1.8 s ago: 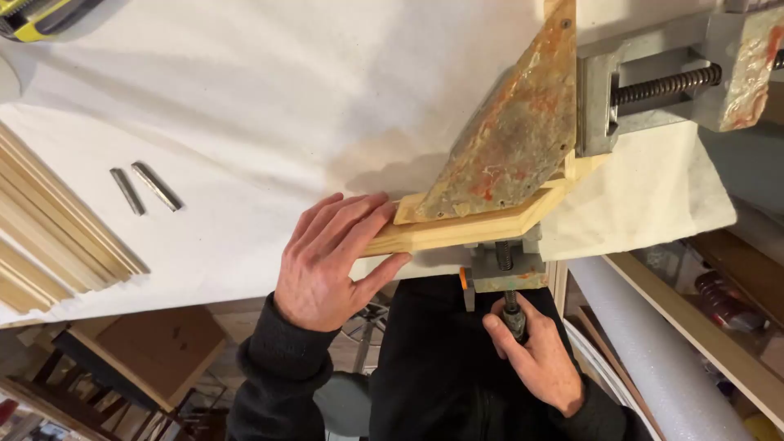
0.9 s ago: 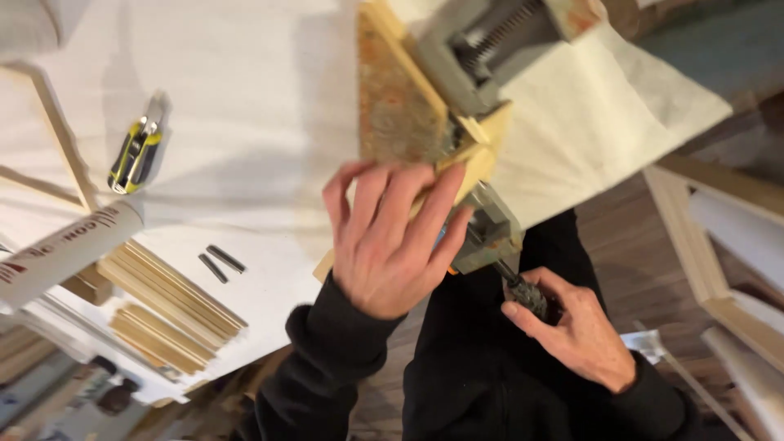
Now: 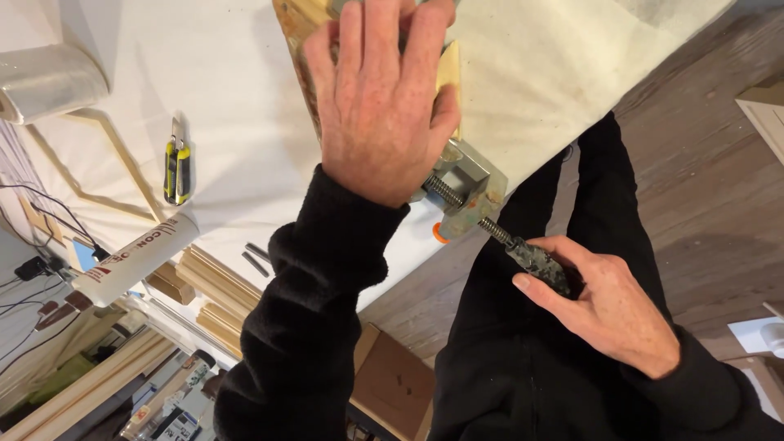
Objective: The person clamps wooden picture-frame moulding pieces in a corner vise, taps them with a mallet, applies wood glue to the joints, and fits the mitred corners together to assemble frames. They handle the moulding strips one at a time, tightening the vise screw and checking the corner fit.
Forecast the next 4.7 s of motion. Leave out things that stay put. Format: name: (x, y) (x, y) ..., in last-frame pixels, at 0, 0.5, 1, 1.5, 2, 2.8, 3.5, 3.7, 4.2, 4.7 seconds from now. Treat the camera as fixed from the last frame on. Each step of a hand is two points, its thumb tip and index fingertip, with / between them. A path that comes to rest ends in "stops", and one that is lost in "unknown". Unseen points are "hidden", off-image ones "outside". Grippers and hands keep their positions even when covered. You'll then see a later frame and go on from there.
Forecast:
black vise screw handle: (539, 265) (526, 259) (567, 284) (597, 206) (559, 263) stops
black vise screw handle: hidden hidden outside outside (447, 181) stops
small stack of metal V-nails: hidden hidden (331, 374) (331, 374) (359, 405) outside outside outside outside outside
left hand: (443, 76)/(438, 12) (386, 209)/(372, 239) (597, 277)/(601, 280) (614, 199)/(618, 208) (390, 278)/(375, 271) outside/(419, 420) outside outside outside outside
right hand: (517, 279)/(531, 247) (526, 290)/(532, 245) outside outside unknown

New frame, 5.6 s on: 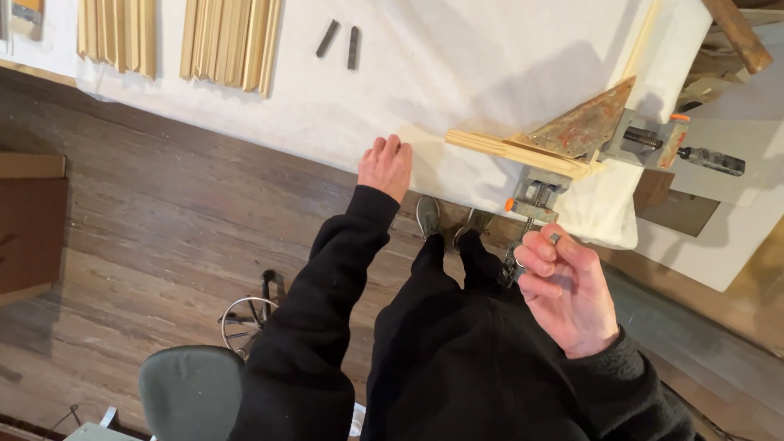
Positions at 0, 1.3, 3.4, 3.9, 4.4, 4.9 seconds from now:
wooden-handled hammer: (736, 31) (736, 31) hidden outside (674, 135) (668, 144)
small stack of metal V-nails: (397, 142) (421, 145) stops
left hand: (403, 156)/(402, 155) (545, 256)/(550, 247) (613, 186)/(618, 176) (612, 184)/(617, 174) (609, 176)/(616, 165) (610, 178)/(616, 168)
right hand: (565, 241)/(559, 246) (560, 253)/(556, 269) (727, 62)/(737, 67) (738, 105)/(748, 111) (633, 165)/(651, 173) (628, 166)/(647, 171)

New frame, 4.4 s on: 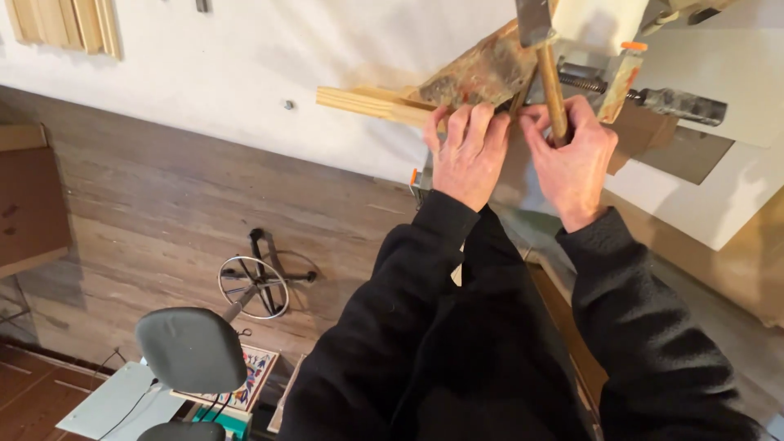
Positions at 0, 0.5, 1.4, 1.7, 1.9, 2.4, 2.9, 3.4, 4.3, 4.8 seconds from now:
wooden-handled hammer: (548, 76) (547, 88) (536, 192) (534, 194) (532, 193) (537, 196) (531, 195) (527, 191) (554, 265) (545, 216)
left hand: (500, 133)/(502, 119) (501, 136)/(501, 123) (496, 138)/(497, 127) (495, 139)/(497, 128) (496, 140)/(497, 125) (495, 140)/(498, 127) (497, 142)/(499, 127) (493, 141)/(492, 132) (483, 136)/(484, 49) (479, 137)/(476, 47)
right hand: (527, 118)/(548, 127) (524, 119)/(545, 125) (539, 242)/(557, 209) (538, 243)/(555, 210) (537, 242)/(554, 209) (541, 244)/(557, 209) (537, 245)/(555, 211) (537, 243)/(553, 210) (553, 321)/(558, 302) (538, 283)/(545, 280)

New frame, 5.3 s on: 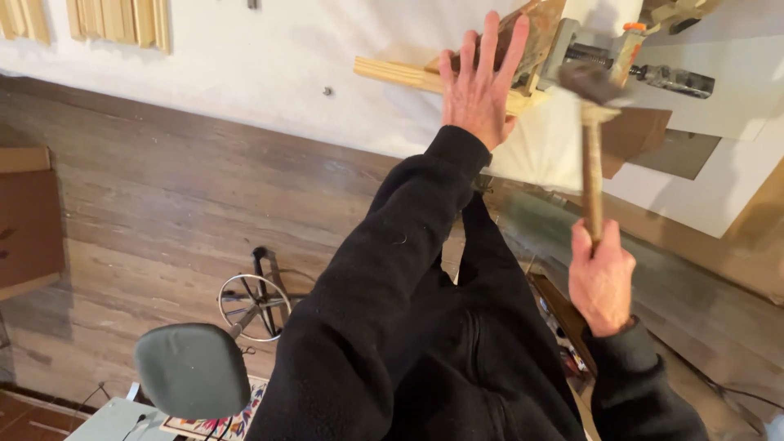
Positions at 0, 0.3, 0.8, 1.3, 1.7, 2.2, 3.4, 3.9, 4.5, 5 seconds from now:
wooden-handled hammer: (592, 153) (612, 144) (570, 144) (613, 144) (695, 103) outside hidden hidden hidden hidden
black vise screw handle: hidden hidden hidden hidden hidden (462, 207) (465, 223) (463, 234) (464, 238) (461, 232)
black vise screw handle: (680, 81) (680, 81) (680, 81) (680, 81) (680, 81) (680, 81) (711, 82) (729, 66) (712, 80) (694, 83)
left hand: (509, 110)/(521, 17) (510, 109)/(523, 14) (507, 109)/(519, 15) (507, 112)/(517, 17) (514, 115)/(521, 11) (488, 206)/(453, 191) (480, 222)/(467, 221) (455, 213)/(479, 231) (454, 231)/(479, 240) (468, 233)/(469, 239)
right hand: (578, 225)/(584, 226) (580, 224)/(585, 223) (579, 222)/(582, 224) (580, 218)/(586, 222) (684, 200)/(662, 207) outside (718, 80)/(703, 115) (698, 92)/(728, 78) (705, 97)/(711, 84) (706, 79)/(688, 94)

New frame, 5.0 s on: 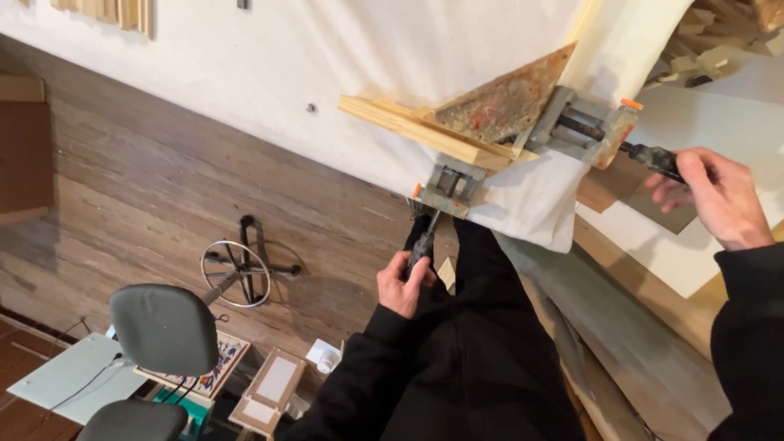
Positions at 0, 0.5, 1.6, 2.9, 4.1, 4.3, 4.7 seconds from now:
paint-stained triangular wooden block: (510, 103) (510, 103) (465, 28) (498, 25) stops
thin mitred moulding corner: (584, 21) (584, 21) (567, 52) (144, 162) (37, 155) (21, 156) (21, 155)
black vise screw handle: (419, 254) hidden (448, 247) stops
black vise screw handle: (662, 162) (662, 164) hidden (723, 144) stops
left hand: (422, 259)/(423, 264) (475, 184)/(424, 133) (468, 83)/(453, 5) (47, 204)/outside (12, 178)/outside outside outside
right hand: (679, 157)/(662, 165) (681, 155)/(667, 154) (570, 48)/(589, 46) (146, 209)/(166, 150) (143, 315)/(94, 260) (82, 301)/(55, 236) (138, 287)/(81, 222)

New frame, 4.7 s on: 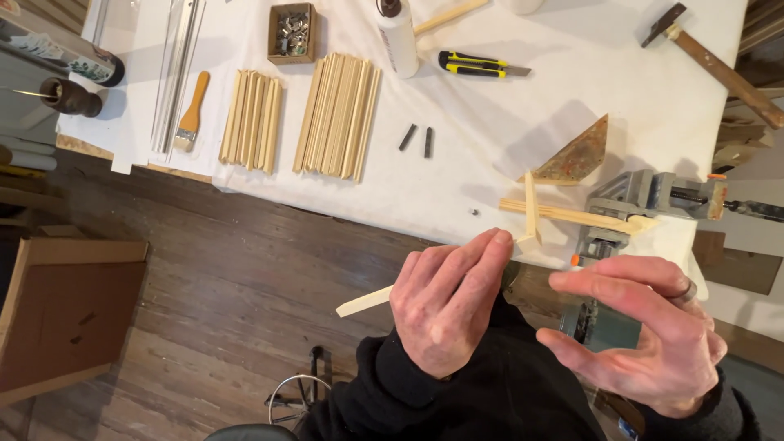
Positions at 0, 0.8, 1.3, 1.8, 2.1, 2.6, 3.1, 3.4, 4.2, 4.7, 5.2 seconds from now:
yellow and black utility knife: (478, 66) (478, 66) hidden hidden hidden hidden (502, 66) (556, 49) (777, 263) (744, 256) (750, 262)
thin mitred moulding corner: (527, 240) (414, 215) (441, 185) (442, 175) (446, 180) stops
thick wooden spacer strip: (573, 217) (573, 217) (573, 217) (573, 217) (573, 217) (573, 217) (573, 217) (573, 217) (577, 233) (567, 236) (569, 239)
left hand: (492, 260)/(504, 230) (376, 271)/(367, 259) (422, 250)/(414, 242) (426, 240)/(416, 235) (426, 244)/(404, 234) (448, 244)/(446, 224) (491, 79)/(514, 48) (535, 74)/(549, 49) (643, 263)/(669, 237) (623, 257)/(648, 238) (625, 255)/(652, 237)
right hand: (543, 325)/(572, 269) (456, 310)/(454, 302) (464, 311)/(469, 310) (459, 306)/(469, 319) (456, 301)/(457, 301) (486, 305)/(479, 290) (642, 383)/(639, 380) (704, 373)/(708, 389) (694, 269)/(710, 254) (680, 261)/(694, 244) (675, 265)/(685, 246)

